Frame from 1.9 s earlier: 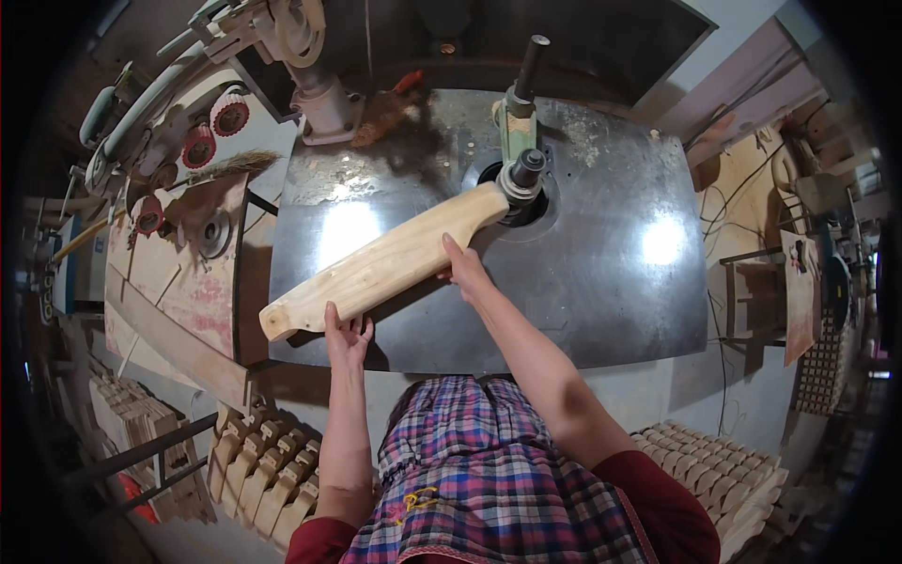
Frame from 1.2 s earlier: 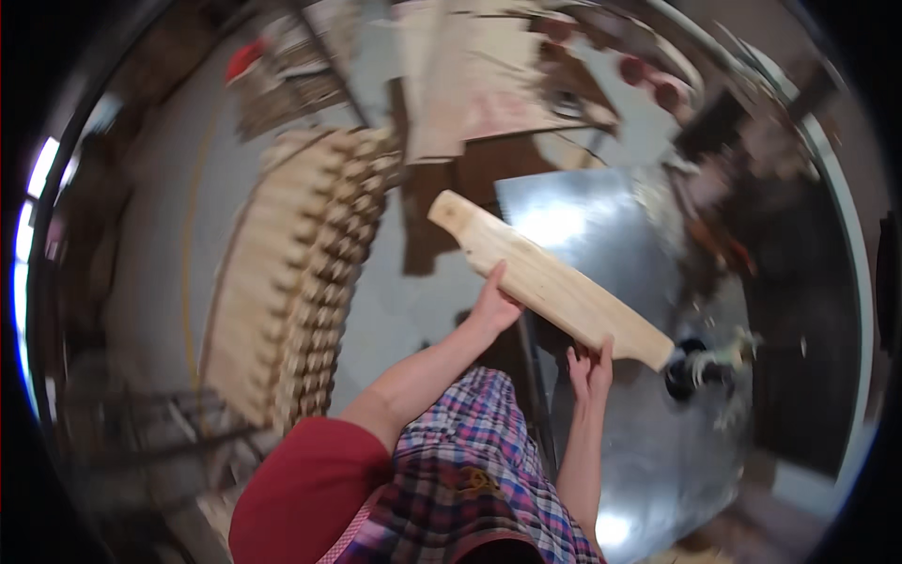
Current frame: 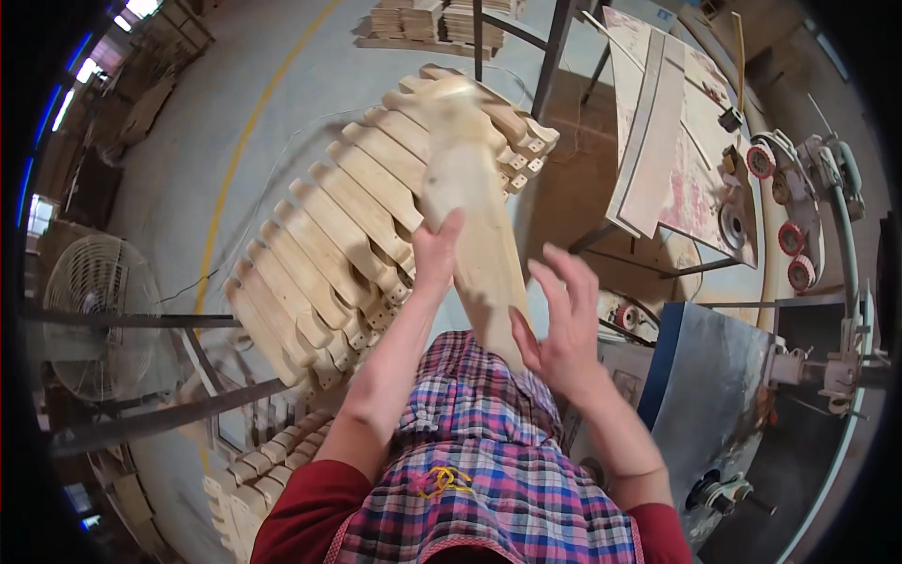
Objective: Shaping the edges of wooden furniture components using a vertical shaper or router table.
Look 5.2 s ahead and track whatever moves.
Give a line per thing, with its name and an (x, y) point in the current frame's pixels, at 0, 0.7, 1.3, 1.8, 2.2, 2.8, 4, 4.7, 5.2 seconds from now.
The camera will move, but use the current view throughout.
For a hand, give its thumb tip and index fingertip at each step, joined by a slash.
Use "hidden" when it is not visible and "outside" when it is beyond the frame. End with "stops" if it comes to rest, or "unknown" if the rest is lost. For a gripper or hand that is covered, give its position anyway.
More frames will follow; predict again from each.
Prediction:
curved pale wooden slat: (472, 226) (465, 71) (492, 64) (493, 72) (486, 67) (441, 126) (441, 126) hidden hidden
curved pale wooden slat: hidden hidden hidden hidden hidden hidden (270, 540) (314, 516) outside
left hand: (456, 216)/(457, 215) (538, 158)/(529, 138) (481, 215)/(472, 211) (485, 209)/(479, 208) (480, 216)/(473, 218) (438, 339)/(430, 341) (335, 553)/(330, 548) (326, 560)/(315, 545) outside
right hand: (521, 306)/(536, 259) (545, 190)/(551, 180) (524, 107)/(531, 105) (526, 120)/(533, 119) (527, 131)/(536, 134) (453, 312)/(465, 304) (275, 506)/(258, 512) (314, 458)/(319, 463) (306, 500)/(316, 504)

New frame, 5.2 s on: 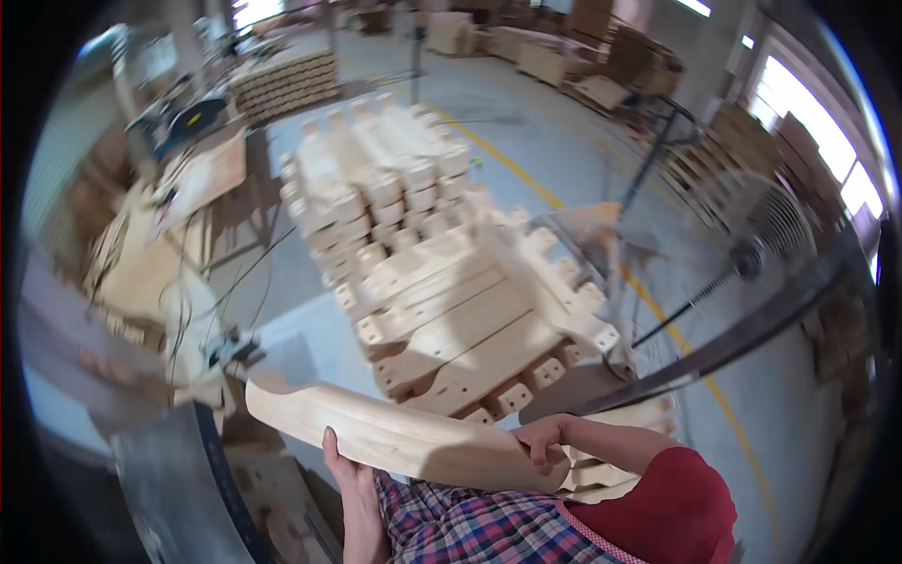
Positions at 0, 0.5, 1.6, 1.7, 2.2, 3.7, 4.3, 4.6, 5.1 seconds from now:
curved pale wooden slat: (402, 439) (340, 491) (186, 512) (181, 513) (179, 521) outside outside outside outside
left hand: (328, 431)/(340, 413) (277, 493)/(283, 478) (186, 537)/(190, 527) (180, 539)/(185, 532) (184, 549)/(190, 543) outside outside outside outside
right hand: (538, 467)/(522, 466) (466, 489)/(447, 493) (217, 463)/(185, 454) (200, 458)/(172, 453) (187, 458)/(163, 464) (179, 511)/(170, 514) outside outside outside

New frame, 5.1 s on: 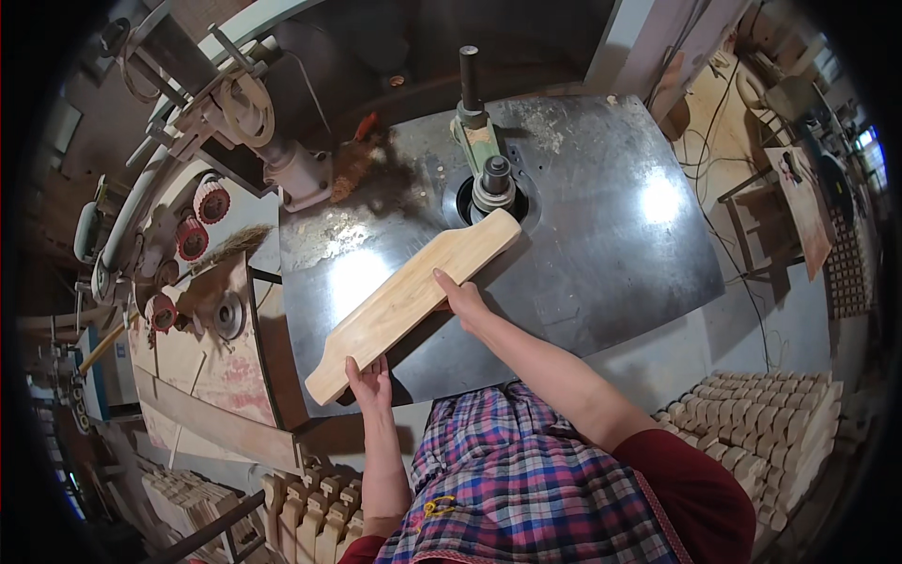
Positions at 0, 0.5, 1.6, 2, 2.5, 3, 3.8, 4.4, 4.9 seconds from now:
curved pale wooden slat: (409, 298) (386, 283) (417, 327) (547, 292) (609, 234) (586, 229) (493, 262) (420, 293) (391, 303)
left hand: (347, 358)/(358, 348) (334, 357)/(346, 347) (400, 379)/(408, 371) (502, 300)/(507, 302) (579, 241)/(578, 246) (552, 237)/(553, 245) (438, 290)/(454, 288) (376, 332)/(388, 328) (351, 341)/(363, 335)
right hand: (442, 273)/(443, 286) (412, 256)/(412, 268) (434, 327)/(434, 330) (579, 281)/(572, 282) (661, 268)/(646, 223) (640, 255)/(621, 212) (554, 272)/(556, 283) (474, 262)/(469, 284) (441, 271)/(441, 289)

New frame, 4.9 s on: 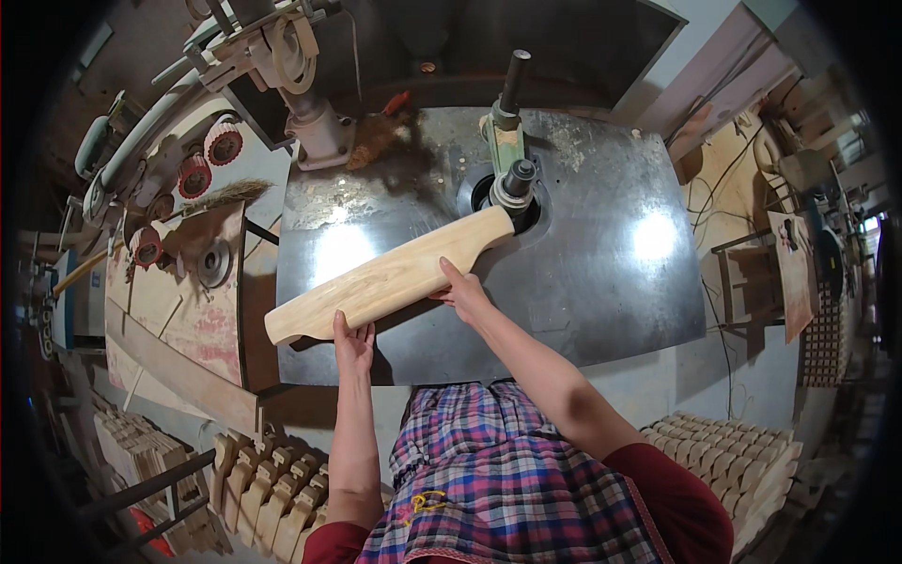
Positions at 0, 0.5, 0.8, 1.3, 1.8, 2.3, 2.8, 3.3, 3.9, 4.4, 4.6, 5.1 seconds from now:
curved pale wooden slat: (388, 282) (370, 270) (359, 375) (406, 523) outside outside outside outside outside outside outside outside
left hand: (340, 312)/(352, 308) (347, 293)/(353, 285) (349, 378)/(355, 359) (399, 535)/(387, 508) outside/(395, 558) outside outside outside outside outside outside outside
right hand: (445, 260)/(438, 278) (435, 237)/(428, 255) (438, 310)/(432, 331) (460, 473)/(452, 472) (420, 561)/(411, 559) outside outside outside outside outside outside outside

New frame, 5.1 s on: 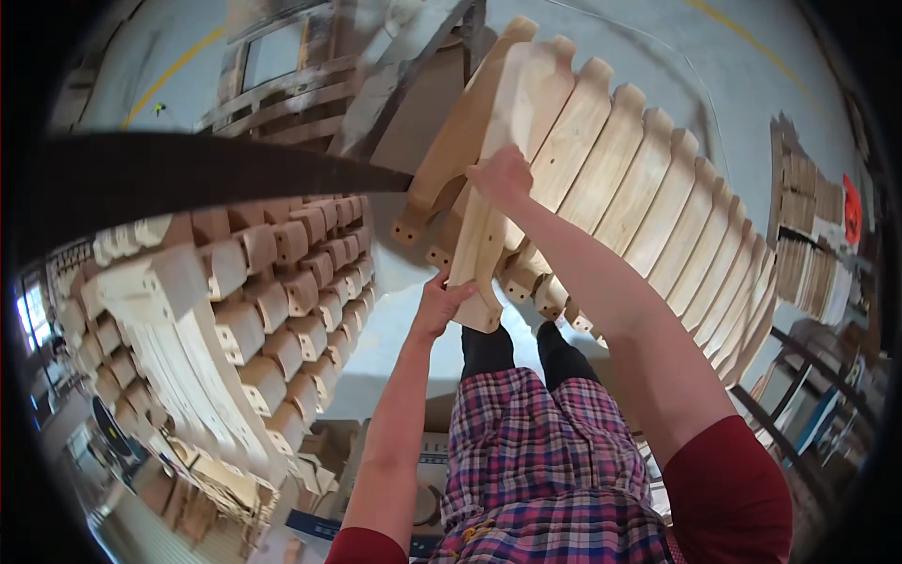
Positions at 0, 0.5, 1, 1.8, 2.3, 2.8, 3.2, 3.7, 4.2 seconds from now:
curved pale wooden slat: (493, 183) (453, 144) (444, 158) (446, 157) (444, 162) (447, 161) (449, 152) stops
left hand: (474, 288)/(466, 268) (371, 246)/(387, 242) (370, 246)/(383, 238) (372, 240)/(395, 235) (370, 244)/(382, 233) (374, 243)/(384, 233) (390, 296)/(411, 293) (485, 380)/(474, 363) (439, 390)/(436, 383)
right hand: (479, 171)/(506, 159) (455, 155)/(488, 122) (455, 149)/(489, 114) (459, 149)/(484, 113) (466, 148)/(490, 112) (465, 147)/(490, 111) (528, 202)/(537, 187) (556, 356)/(561, 348) (485, 358)/(485, 345)

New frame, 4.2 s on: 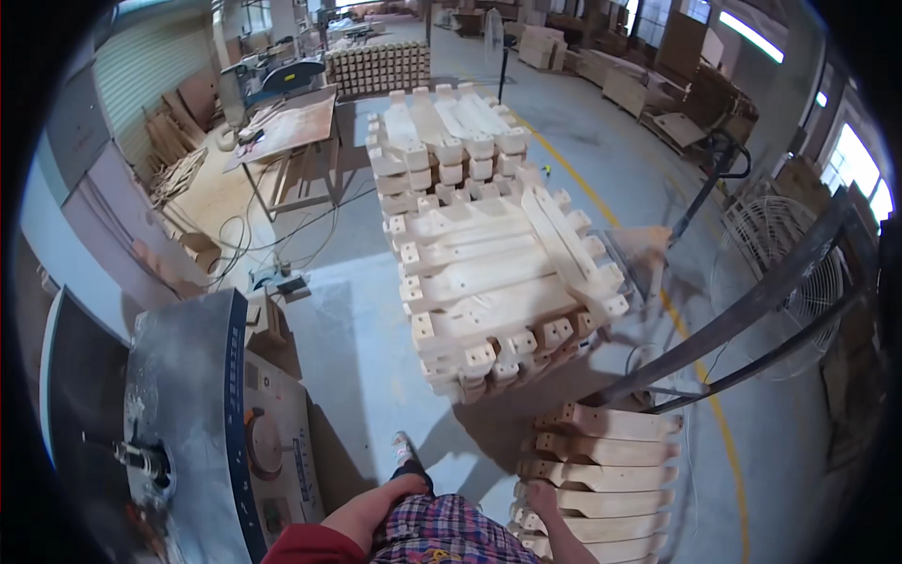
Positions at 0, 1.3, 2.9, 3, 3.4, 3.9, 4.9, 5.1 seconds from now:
left hand: (443, 470)/(441, 465) (322, 345)/(323, 350) (336, 242)/(338, 246) (343, 247)/(344, 251) (341, 243)/(339, 248) (343, 239)/(341, 245) (354, 245)/(357, 248) (350, 253)/(352, 256)
right hand: (528, 487)/(529, 485) (472, 307)/(484, 285) (443, 282)/(469, 277) (456, 279)/(478, 281) (471, 163)/(481, 169) (447, 172)/(462, 164) (441, 151)/(455, 147) (445, 151)/(460, 146)

